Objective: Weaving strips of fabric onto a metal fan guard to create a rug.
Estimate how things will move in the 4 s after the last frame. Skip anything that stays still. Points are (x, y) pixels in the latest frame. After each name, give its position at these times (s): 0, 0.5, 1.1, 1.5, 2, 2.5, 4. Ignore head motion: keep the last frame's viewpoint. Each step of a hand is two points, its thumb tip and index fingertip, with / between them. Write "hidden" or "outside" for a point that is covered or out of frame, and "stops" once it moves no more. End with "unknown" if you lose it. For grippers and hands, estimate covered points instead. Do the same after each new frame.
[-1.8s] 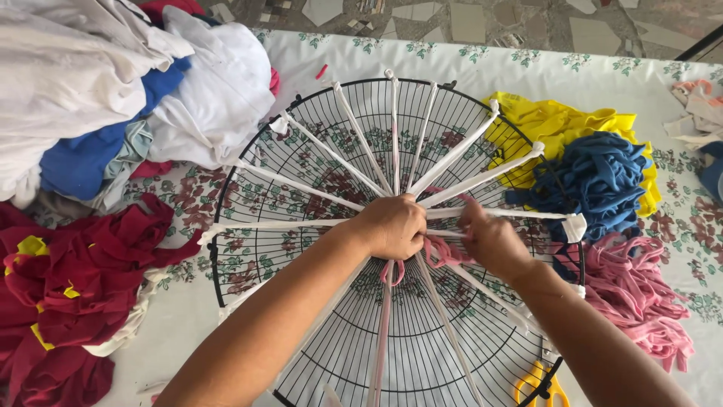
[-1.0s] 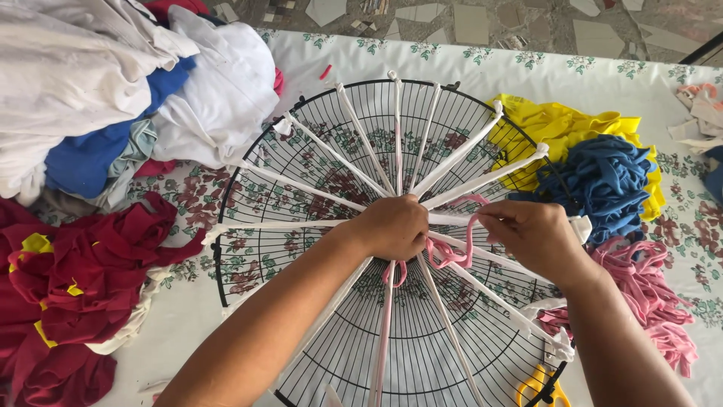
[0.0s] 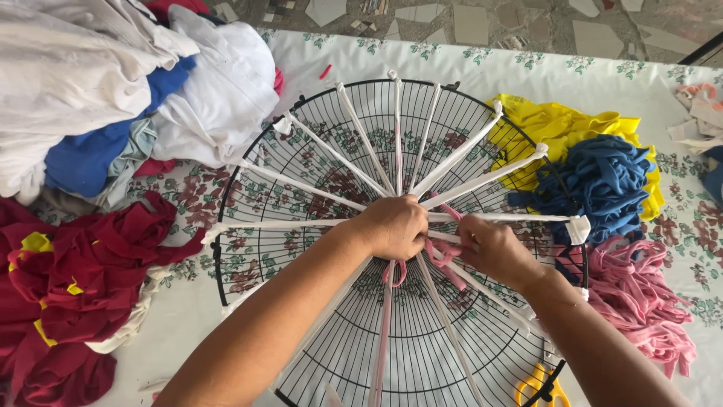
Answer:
pink fabric strip: (445, 251) (464, 230) (438, 249) (456, 216) (441, 205) (433, 219) (438, 223)
left hand: (418, 237)/(406, 242) (412, 235)/(403, 243) (421, 241)/(410, 243) (412, 238)/(420, 241) (414, 206)/(420, 204) (394, 232)/(391, 232) (401, 224)/(407, 221)
right hand: (458, 254)/(463, 243) (513, 182)/(504, 164) (449, 250)/(428, 241) (485, 196)/(479, 207) (434, 138)/(431, 144) (431, 223)/(414, 219) (439, 204)/(443, 197)

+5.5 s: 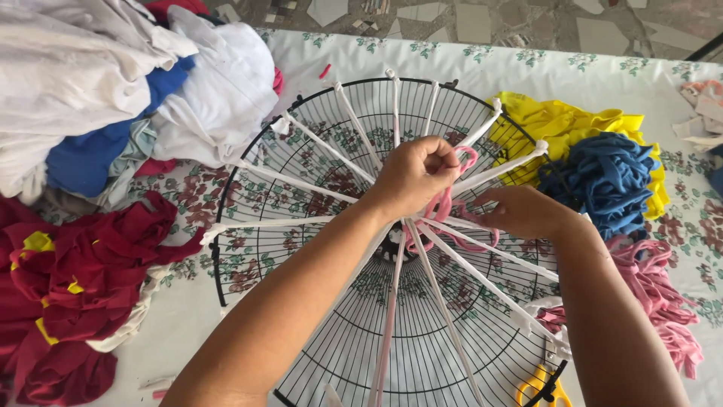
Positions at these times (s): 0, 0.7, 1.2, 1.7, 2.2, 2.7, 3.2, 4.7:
pink fabric strip: (441, 203) (443, 193) (445, 195) (452, 197) (471, 196) (454, 207) (447, 192) (445, 150)
left hand: (455, 177)/(453, 173) (458, 194)/(449, 176) (448, 195)/(458, 164) (466, 177)/(460, 176) (443, 207)/(443, 205) (436, 173)/(441, 177) (437, 176)/(454, 167) (432, 134)/(422, 121)
right hand: (488, 223)/(480, 208) (536, 138)/(524, 122) (485, 145)/(480, 146) (462, 186)/(464, 172) (486, 187)/(483, 183) (452, 183)/(451, 174) (448, 178)/(453, 161) (464, 120)/(467, 111)

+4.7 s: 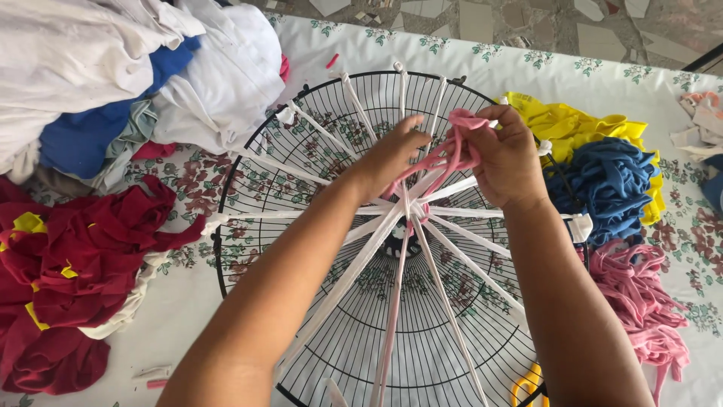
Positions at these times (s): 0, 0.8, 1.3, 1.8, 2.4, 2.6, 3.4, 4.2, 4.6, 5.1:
pink fabric strip: (452, 149) (424, 187) (363, 123) (364, 177) (329, 161) (328, 162) (373, 188) (374, 180) (397, 150) (374, 148)
left hand: (441, 132)/(429, 119) (414, 168)/(423, 157) (358, 121)/(358, 118) (340, 181)/(342, 141) (382, 189)/(385, 192) (373, 201)/(379, 205) (354, 191)/(358, 187) (368, 184)/(360, 187) (413, 151)/(396, 133) (351, 173)/(344, 178)
right hand: (473, 119)/(476, 111) (413, 158)/(413, 132) (444, 173)/(435, 169) (421, 194)/(413, 188) (423, 189)/(423, 186) (423, 186)/(430, 189) (420, 169)/(405, 162) (396, 184)/(386, 147) (420, 133)/(402, 125) (387, 150)/(391, 148)

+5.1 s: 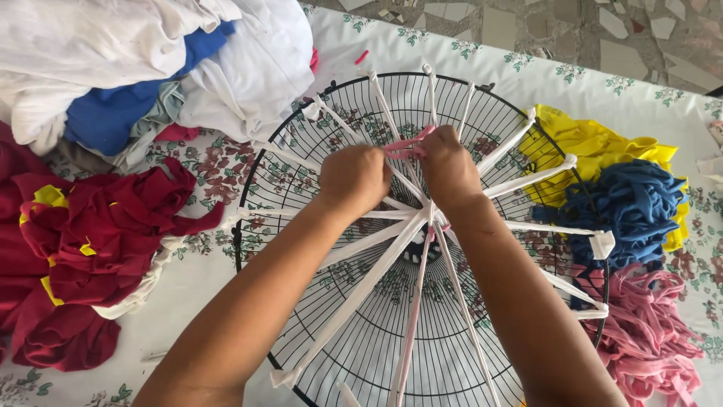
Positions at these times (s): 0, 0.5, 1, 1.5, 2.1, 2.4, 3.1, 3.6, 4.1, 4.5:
pink fabric strip: (407, 147) (401, 180) (393, 153) (390, 167) (393, 167) (394, 195) (397, 229) (396, 219) (415, 164) (440, 157)
left hand: (383, 170)/(373, 174) (402, 188)/(394, 176) (397, 156)/(402, 144) (413, 178)/(404, 160) (393, 180)/(394, 170) (387, 208)/(395, 204) (387, 240)/(396, 248) (388, 232)/(395, 234) (429, 115)/(433, 162) (427, 126)/(458, 92)
right hand: (419, 151)/(423, 149) (415, 175)/(395, 175) (459, 155)/(443, 148) (439, 177)/(431, 181) (435, 180)/(436, 174) (438, 186)/(431, 183) (449, 179)/(442, 173) (450, 196)/(435, 185) (427, 193)/(426, 163) (422, 167)/(424, 112)

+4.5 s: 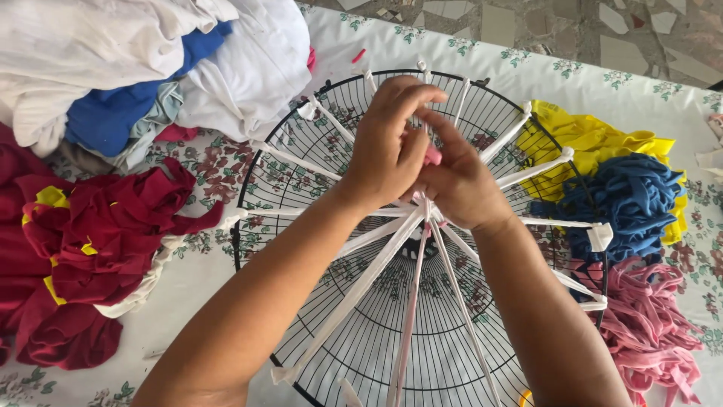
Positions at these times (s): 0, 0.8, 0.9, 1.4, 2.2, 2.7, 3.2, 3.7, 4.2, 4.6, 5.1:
pink fabric strip: (430, 156) (384, 160) (384, 159) (379, 202) (462, 260) (437, 272) (460, 261) (452, 275) (458, 219) (369, 205) (371, 208)
left hand: (416, 126)/(445, 91) (353, 216)/(371, 191) (355, 224)/(370, 181) (376, 215)/(364, 222) (389, 188)/(383, 208) (410, 208)/(406, 210) (395, 204)/(396, 205) (388, 192)/(387, 196) (362, 202)/(376, 214) (360, 206)/(363, 211) (355, 196)/(374, 187)
right hand: (414, 167)/(414, 112) (379, 189)/(381, 182) (388, 188)/(386, 185) (406, 193)/(374, 145) (469, 279)/(451, 239) (440, 283)/(445, 280) (469, 273)/(474, 277) (459, 289)/(456, 285) (492, 231)/(479, 211) (368, 219)/(367, 209) (365, 268)/(364, 258)

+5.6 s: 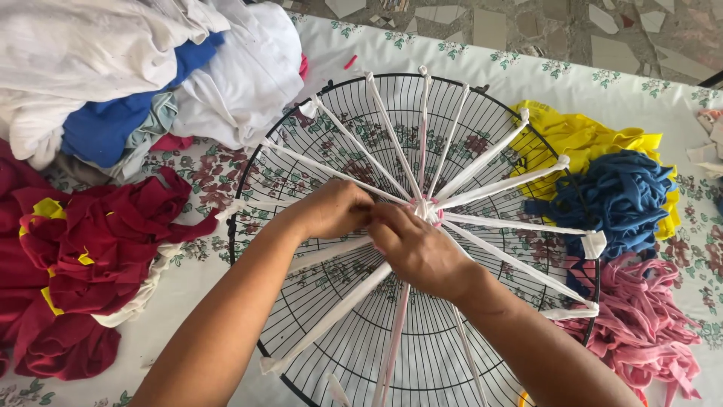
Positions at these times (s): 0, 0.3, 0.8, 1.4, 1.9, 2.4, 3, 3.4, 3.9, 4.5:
pink fabric strip: (382, 232) (404, 239) (439, 235) (447, 233) (454, 219) (427, 225) (434, 222) (424, 228) (439, 232) (476, 238)
left hand: (369, 215)/(371, 227) (370, 225)/(379, 239) (395, 229)/(392, 234) (393, 213)/(387, 215) (402, 232)/(398, 224) (409, 228)/(411, 224) (399, 228)/(407, 236) (403, 214)/(400, 227) (404, 214)/(402, 224) (406, 226)/(412, 224)
right hand: (389, 233)/(374, 227) (443, 232)/(432, 241) (470, 221)/(466, 203) (459, 236)/(451, 228) (485, 197)/(473, 199) (432, 234)/(431, 217) (436, 232)/(438, 230) (429, 240)/(432, 241) (428, 241)/(433, 214) (497, 243)/(503, 243)

